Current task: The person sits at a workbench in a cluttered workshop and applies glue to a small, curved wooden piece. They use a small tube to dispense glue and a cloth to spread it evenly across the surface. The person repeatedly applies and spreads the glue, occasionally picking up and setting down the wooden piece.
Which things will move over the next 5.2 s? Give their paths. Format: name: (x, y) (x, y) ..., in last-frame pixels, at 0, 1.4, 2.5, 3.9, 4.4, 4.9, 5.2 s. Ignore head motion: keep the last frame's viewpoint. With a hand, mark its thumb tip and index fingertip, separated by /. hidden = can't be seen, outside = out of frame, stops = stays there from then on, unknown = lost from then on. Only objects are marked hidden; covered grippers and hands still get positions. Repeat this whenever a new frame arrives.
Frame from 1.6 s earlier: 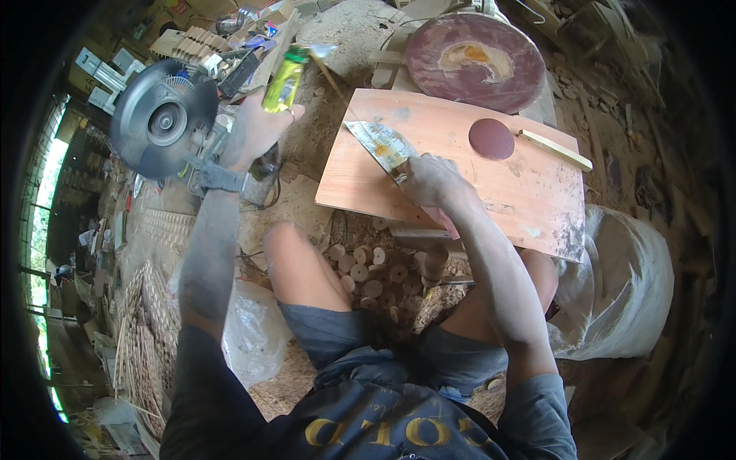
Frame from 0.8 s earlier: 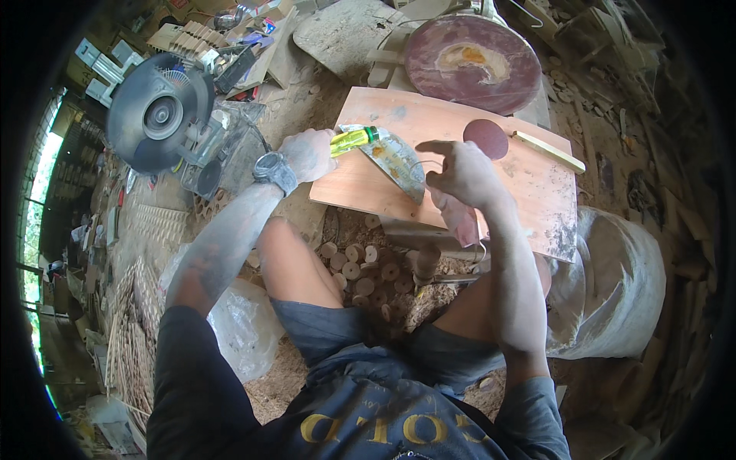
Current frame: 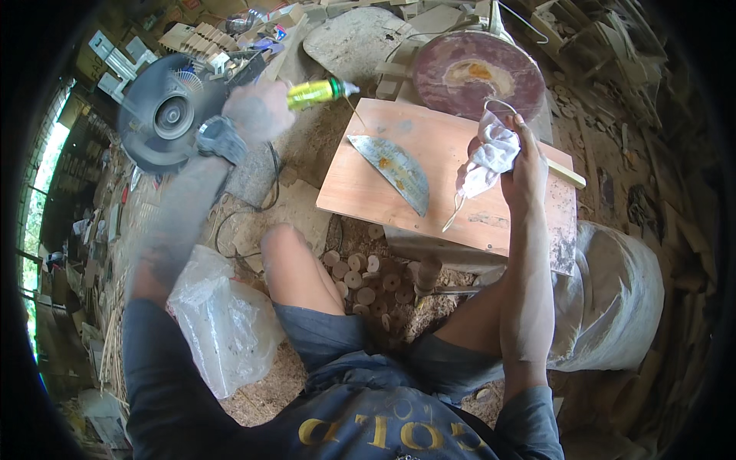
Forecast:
glue bottle with yellow-green label: (313, 93) (248, 199) (265, 211) (248, 202) stops
pink cloth face mask rag: (489, 155) (486, 144) (500, 153) (406, 175) (392, 200) (406, 198) (399, 196)
left hand: (288, 111)/(280, 98) (260, 197)/(255, 199) (274, 214)/(263, 215) (340, 236)/(322, 209) (396, 184)/(391, 179) (399, 168)/(397, 167) (392, 165)/(393, 166)
right hand: (520, 120)/(505, 115) (500, 141)/(504, 121) (514, 132)/(534, 122) (431, 161)/(447, 126) (423, 168)/(433, 140) (416, 181)/(412, 165) (406, 194)/(404, 171)

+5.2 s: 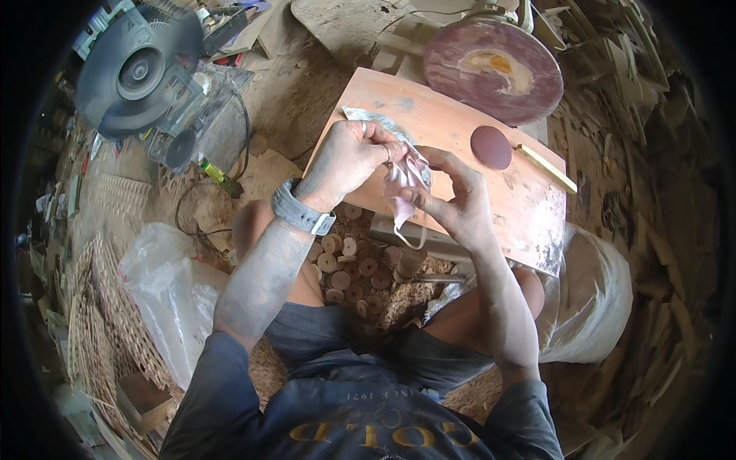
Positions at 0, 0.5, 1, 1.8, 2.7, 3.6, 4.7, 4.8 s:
pink cloth face mask rag: (406, 184) (438, 167) (474, 135) (380, 140) (396, 172) (378, 133) (372, 137) (373, 140)
flat curved wooden piece: (389, 128) (389, 128) (398, 149) (400, 171) (378, 191) (388, 182) (385, 187) (385, 189)
left hand: (401, 149)/(400, 149) (370, 127)/(360, 125) (388, 170)/(359, 116) (360, 139)/(368, 122) (354, 153)/(368, 143) (357, 124)/(374, 123) (365, 121)/(376, 112) (365, 121)/(376, 113)
right hand: (416, 184)/(416, 157) (456, 155)/(453, 142) (488, 122)/(481, 115) (393, 140)/(382, 139) (391, 163)/(384, 162) (386, 134)/(378, 130) (382, 139)/(376, 135) (380, 143)/(375, 140)

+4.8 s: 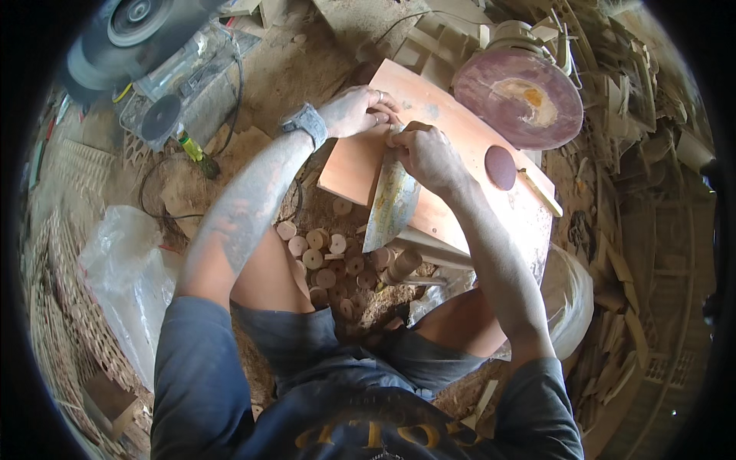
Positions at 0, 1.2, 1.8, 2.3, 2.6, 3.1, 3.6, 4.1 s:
pink cloth face mask rag: (394, 141) (396, 143) (392, 272) (387, 125) (400, 148) (431, 143) (404, 199) (403, 161)
flat curved wooden piece: (393, 193) (391, 194) (391, 187) (391, 188) (397, 188) (417, 183) (407, 177) (401, 193)
left hand: (387, 119)/(397, 112) (384, 118)/(392, 115) (386, 123)/(392, 117) (379, 137)/(400, 105) (368, 118)/(397, 97) (373, 112)/(395, 99) (378, 117)/(395, 105) (372, 122)/(393, 111)
right hand: (403, 147)/(395, 142) (408, 152)/(397, 147) (408, 282)/(390, 271) (409, 137)/(398, 131) (414, 151)/(400, 150) (438, 147)/(428, 145) (415, 205)/(404, 198) (411, 165)/(402, 163)

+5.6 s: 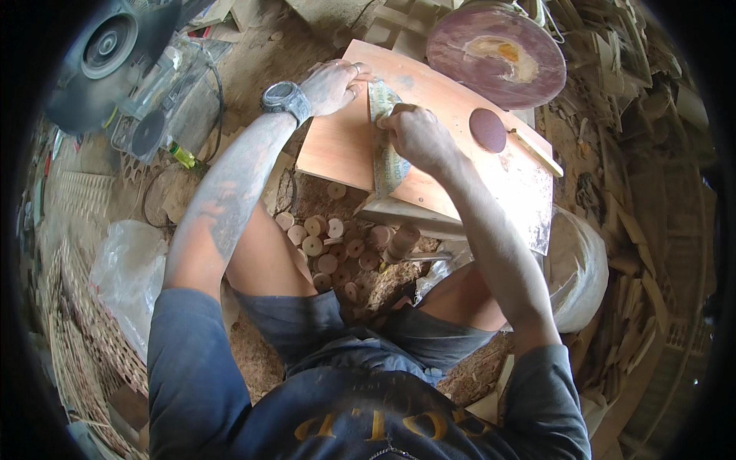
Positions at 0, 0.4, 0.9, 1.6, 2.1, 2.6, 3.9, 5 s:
glue bottle with yellow-green label: (185, 158) (185, 158) (185, 158) (185, 158) (185, 158) (183, 160) (339, 108) (352, 89)
pink cloth face mask rag: (384, 123) (386, 239) (405, 160) (401, 147) (476, 198) (487, 163) (515, 144) (511, 148)
left hand: (358, 84)/(368, 71) (362, 101)/(370, 72) (362, 132)/(373, 78) (366, 137)/(373, 79) (364, 94)/(373, 63) (192, 168)/(192, 172) (306, 111)/(319, 84) (345, 96)/(340, 70)
right hand: (397, 128)/(385, 126) (412, 222)/(394, 211) (416, 157)/(405, 152) (409, 151)/(397, 149) (489, 194)/(509, 169) (505, 170)/(508, 157) (532, 153)/(527, 138) (529, 160)/(527, 150)

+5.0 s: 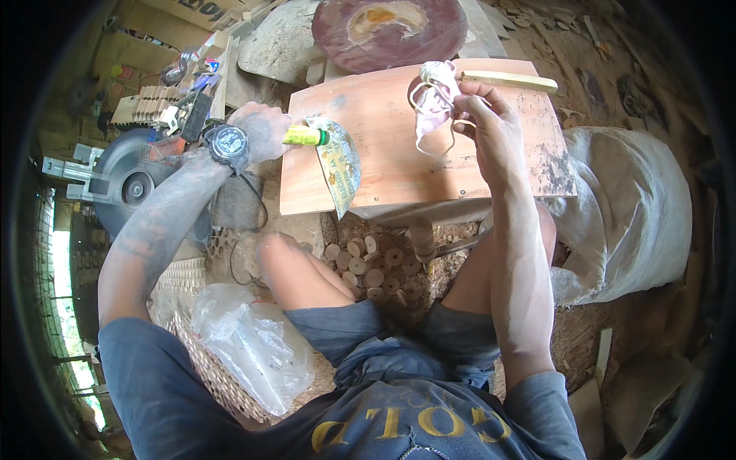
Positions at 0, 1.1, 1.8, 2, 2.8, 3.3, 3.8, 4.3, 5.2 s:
glue bottle with yellow-green label: (301, 136) (308, 130) (308, 135) (307, 129) (293, 118) (285, 131) (276, 138) (284, 139) (288, 137)
pink cloth face mask rag: (434, 100) (430, 99) (430, 100) (430, 101) (428, 101) (429, 100) (426, 104) (424, 105) (353, 231)
left hand: (289, 148)/(275, 133) (292, 124)/(285, 124) (291, 131)/(286, 131) (287, 122)/(290, 116) (258, 117)/(258, 106) (249, 145)/(246, 124) (247, 153)/(240, 139) (254, 154)/(250, 136) (262, 158)/(253, 146)
right hand: (461, 97)/(459, 88) (458, 97)/(455, 87) (458, 97)/(455, 88) (457, 98)/(454, 88) (456, 98)/(453, 91) (455, 98)/(452, 91) (453, 100)/(449, 93) (451, 102)/(448, 94) (336, 217)/(332, 190)

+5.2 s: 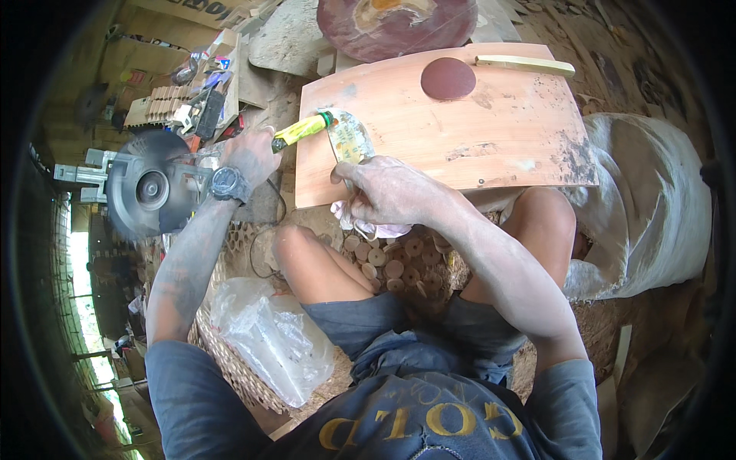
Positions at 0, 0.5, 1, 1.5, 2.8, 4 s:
glue bottle with yellow-green label: (301, 130) (305, 123) (294, 125) (267, 99) (229, 123) (285, 233)
pink cloth face mask rag: (368, 223) (394, 211) (394, 210) (391, 208) (388, 209) (481, 121)
flat curved wooden piece: (351, 146) (351, 151) (349, 145) (349, 145) (347, 151) (413, 121)
left hand: (275, 152)/(266, 140) (280, 144)/(273, 135) (260, 145)/(256, 134) (242, 128)/(227, 111) (204, 162)/(199, 136) (290, 224)/(291, 229)
right hand: (351, 209)/(346, 182) (366, 187)/(367, 160) (363, 186)/(366, 154) (368, 185)/(368, 155) (373, 185)/(370, 161) (481, 92)/(482, 78)

